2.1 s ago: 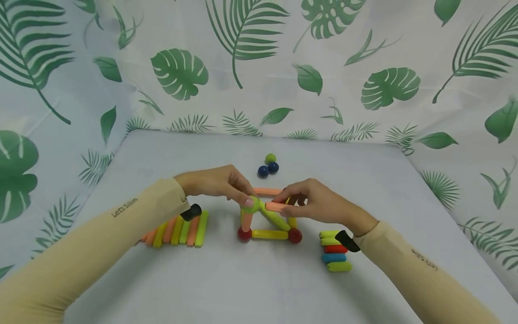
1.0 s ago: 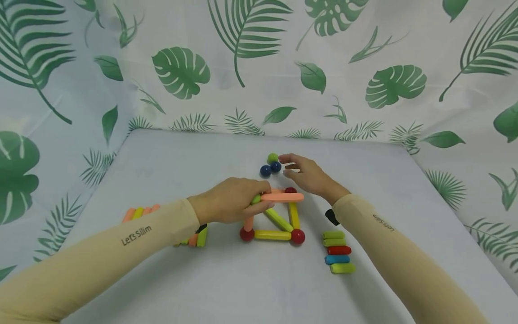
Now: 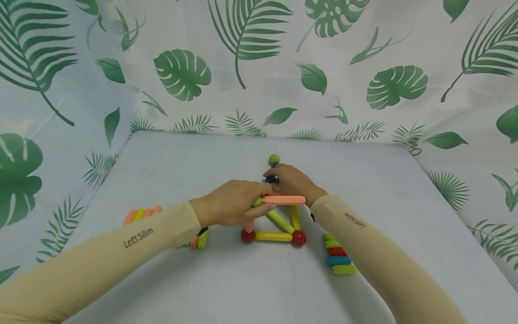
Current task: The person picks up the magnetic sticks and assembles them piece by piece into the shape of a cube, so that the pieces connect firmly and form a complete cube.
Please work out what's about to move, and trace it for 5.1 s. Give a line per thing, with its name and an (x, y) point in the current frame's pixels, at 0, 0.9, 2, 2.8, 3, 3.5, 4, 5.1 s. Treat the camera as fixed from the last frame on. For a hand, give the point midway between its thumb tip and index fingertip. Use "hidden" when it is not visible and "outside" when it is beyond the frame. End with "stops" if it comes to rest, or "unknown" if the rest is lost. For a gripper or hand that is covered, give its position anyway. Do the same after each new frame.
dark blue magnetic ball: (271, 179) (308, 200) (314, 205) (312, 206) (310, 203) (310, 203) (305, 193) (315, 204)
long lime green magnetic stick: (204, 237) (204, 237) (204, 237) (204, 237) (204, 237) (221, 271) (259, 270) (308, 222)
right hand: (273, 182) (313, 196) (293, 290) (223, 276) (218, 279) (230, 271) (266, 270) (313, 224)

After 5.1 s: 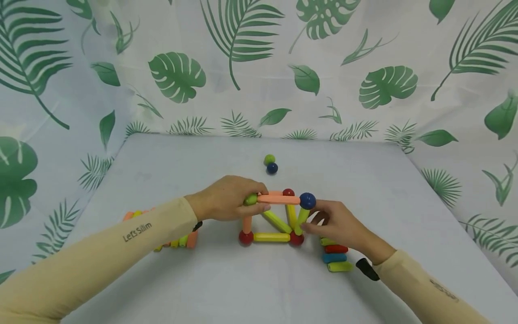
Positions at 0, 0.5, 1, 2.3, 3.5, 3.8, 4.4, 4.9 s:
short lime green magnetic stick: hidden (329, 235) (332, 228) (258, 231) stops
long orange magnetic stick: (192, 239) (192, 239) (192, 239) (192, 239) (192, 239) (192, 239) (192, 235) (209, 279)
right hand: (308, 222) (334, 232) (335, 233) (275, 234) (316, 270) (255, 292) (208, 263) (219, 277)

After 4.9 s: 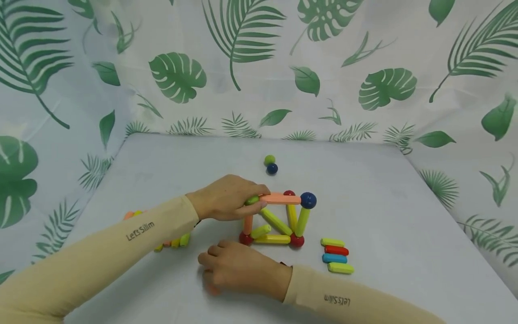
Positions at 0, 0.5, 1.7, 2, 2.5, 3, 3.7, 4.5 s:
long orange magnetic stick: (280, 199) (280, 200) (280, 199) (280, 198) (280, 200) (283, 203) (279, 202) (263, 196)
dark blue magnetic ball: (308, 201) (308, 201) (308, 200) (308, 201) (308, 201) (313, 204) (309, 208) (277, 223)
long lime green magnetic stick: (303, 221) (302, 222) hidden hidden hidden (303, 230) (302, 228) (271, 235)
short lime green magnetic stick: (261, 231) (260, 231) (259, 231) (260, 231) (260, 231) (261, 232) (259, 233) (249, 208)
long orange magnetic stick: (210, 279) (251, 260) (284, 218) (286, 217) (287, 219) (286, 219) (284, 219) (261, 214)
left hand: (275, 202) (275, 203) (275, 203) (276, 203) (277, 204) (279, 206) (263, 214) (263, 182)
right hand: (220, 277) (255, 263) (300, 228) (307, 228) (313, 214) (306, 209) (302, 237) (276, 245)

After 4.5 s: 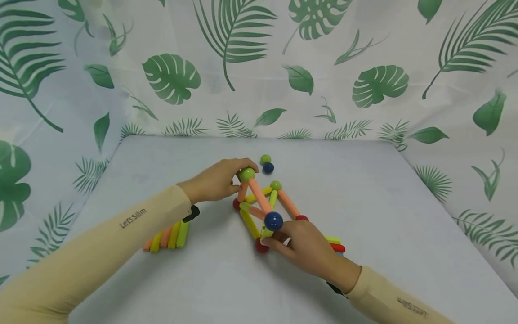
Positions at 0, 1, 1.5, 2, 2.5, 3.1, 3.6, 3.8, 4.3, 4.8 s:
magnetic stick and ball frame: (265, 209) (252, 200) (252, 202) (253, 204) (252, 204) (252, 204) (252, 204) (253, 204) (253, 204) (255, 211)
long orange magnetic stick: (259, 195) (239, 183) (238, 181) (238, 181) (236, 181) (237, 181) (238, 186) (237, 185) (237, 187) hidden
dark blue magnetic ball: (274, 221) (241, 207) (238, 204) stops
long lime green magnetic stick: (267, 234) (236, 220) (235, 220) (235, 220) (234, 220) (234, 220) (235, 220) (235, 220) (235, 221) (234, 224)
long lime green magnetic stick: (182, 234) (182, 234) (182, 234) (182, 234) (177, 237) (192, 251) (241, 278) (261, 242) (257, 210) (259, 203)
left hand: (259, 181) (256, 167) (254, 172) (254, 172) (252, 172) (252, 175) (253, 180) (252, 182) (251, 182) (264, 204)
right hand: (272, 243) (246, 228) (248, 250) (207, 266) (195, 259) (212, 262) (253, 279) (268, 245) (264, 210) (269, 201)

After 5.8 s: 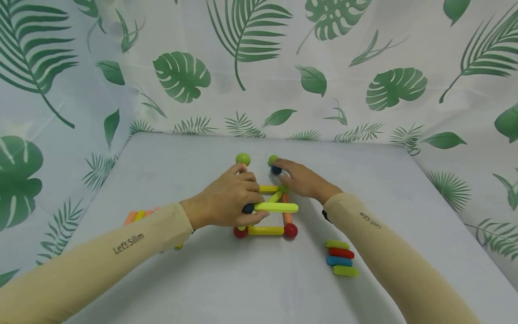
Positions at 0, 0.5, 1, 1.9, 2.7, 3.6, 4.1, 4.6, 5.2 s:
dark blue magnetic ball: (248, 208) (248, 208) (247, 208) (248, 208) (248, 206) (245, 194) (243, 193) stops
long lime green magnetic stick: (276, 207) (276, 207) (275, 207) (276, 208) (275, 207) (271, 197) stops
dark blue magnetic ball: (276, 169) (293, 176) (314, 209) (305, 208) (304, 209) (299, 200) stops
long yellow magnetic stick: (179, 247) (179, 247) (179, 247) (179, 247) (179, 247) (193, 256) (225, 289) (281, 238) (291, 220)
left hand: (272, 210) (273, 210) (272, 210) (272, 212) (273, 210) (270, 199) (268, 198) stops
right hand: (286, 170) (299, 176) (317, 210) (309, 209) (226, 282) (207, 265) (233, 276) (284, 228) (297, 211)

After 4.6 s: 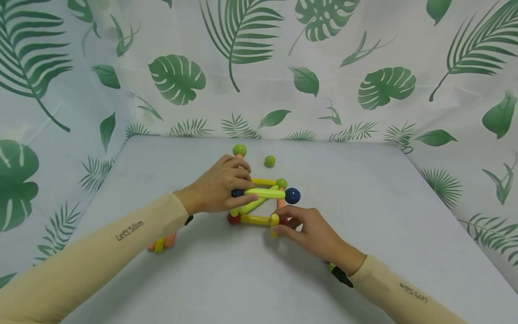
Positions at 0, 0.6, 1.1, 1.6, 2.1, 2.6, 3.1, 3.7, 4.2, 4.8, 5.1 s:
dark blue magnetic ball: (237, 192) (235, 192) (234, 191) (234, 191) (237, 193) (243, 200) stops
long yellow magnetic stick: (274, 225) (284, 209) (287, 211) (286, 211) (288, 211) (293, 212) (294, 206) (293, 207) (291, 211) stops
short lime green magnetic stick: (333, 242) (333, 242) (333, 242) (333, 242) (330, 235) (294, 241) (253, 220) stops
left hand: (263, 196) (262, 195) (254, 193) (248, 194) (250, 196) (259, 202) (254, 198) stops
right hand: (280, 225) (293, 208) (296, 210) (331, 234) (333, 236) (300, 241) (263, 219) (267, 217) (243, 266) (187, 270) (180, 276)

